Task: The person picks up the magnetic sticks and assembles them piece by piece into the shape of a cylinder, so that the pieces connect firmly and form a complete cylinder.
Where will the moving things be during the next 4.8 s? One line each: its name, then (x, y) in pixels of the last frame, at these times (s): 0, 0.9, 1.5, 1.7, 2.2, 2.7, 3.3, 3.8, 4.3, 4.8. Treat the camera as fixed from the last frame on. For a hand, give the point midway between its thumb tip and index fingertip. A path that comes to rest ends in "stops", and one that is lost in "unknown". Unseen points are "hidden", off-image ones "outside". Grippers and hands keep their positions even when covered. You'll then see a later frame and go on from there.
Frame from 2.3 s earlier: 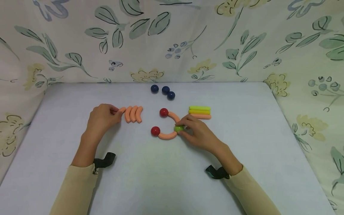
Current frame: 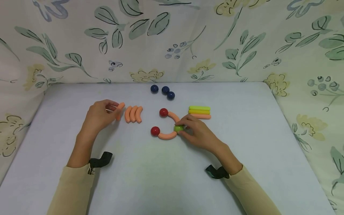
curved peach magnetic stick: (119, 110) (139, 111) (151, 116) (152, 116) (153, 117) (153, 117) (155, 117) stops
left hand: (120, 108) (139, 110) (153, 114) (153, 115) (153, 115) (154, 115) stops

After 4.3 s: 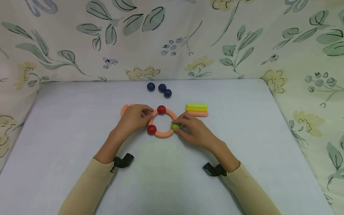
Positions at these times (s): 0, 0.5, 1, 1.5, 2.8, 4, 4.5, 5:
straight peach magnetic stick: (198, 114) (198, 114) (198, 114) (198, 114) (195, 113) (190, 119) (172, 117) (154, 118)
left hand: (153, 114) (153, 114) (153, 115) (153, 114) (155, 128) (154, 130) stops
right hand: (174, 129) (174, 128) (174, 128) (174, 128) (192, 116) (187, 117) (169, 116) (153, 120)

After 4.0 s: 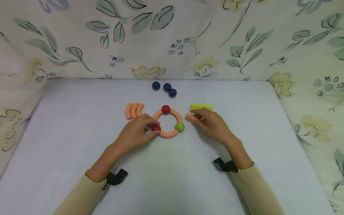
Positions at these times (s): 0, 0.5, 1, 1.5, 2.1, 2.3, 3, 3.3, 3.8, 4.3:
straight peach magnetic stick: (195, 119) (177, 117) (159, 118) (158, 121) stops
right hand: (192, 117) (174, 116) (158, 119) (156, 123) (155, 124) (154, 124) (155, 125) (155, 126) (163, 120) (189, 111)

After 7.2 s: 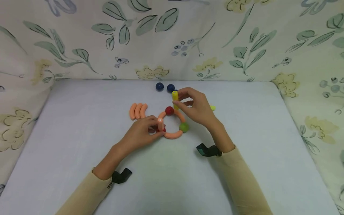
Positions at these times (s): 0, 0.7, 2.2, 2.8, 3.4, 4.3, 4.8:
straight lime green magnetic stick: (212, 108) (212, 108) (212, 108) (212, 108) (212, 108) (203, 107) (196, 109)
right hand: (175, 99) (171, 100) (170, 103) (175, 101) (184, 102) (200, 109) (192, 110)

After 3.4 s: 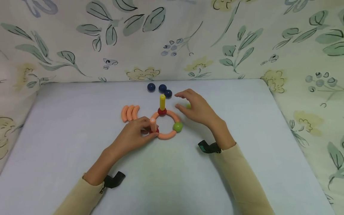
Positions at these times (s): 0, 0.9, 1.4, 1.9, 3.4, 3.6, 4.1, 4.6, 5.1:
straight lime green magnetic stick: (189, 107) (194, 107) (186, 108) (182, 111) (179, 119) stops
right hand: (176, 102) (192, 109) (184, 110) (181, 111) (177, 123) (177, 125) (177, 126) (179, 126) (182, 105)

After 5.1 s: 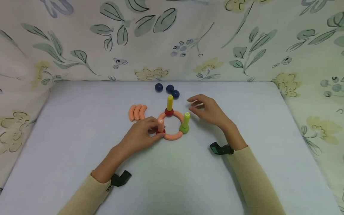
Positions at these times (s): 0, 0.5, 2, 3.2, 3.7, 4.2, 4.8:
dark blue magnetic ball: (175, 94) (175, 94) (177, 94) (182, 87) (180, 96) (168, 108) (161, 118)
right hand: (189, 106) (179, 97) (175, 95) (180, 88) (177, 98) (165, 112) (158, 123)

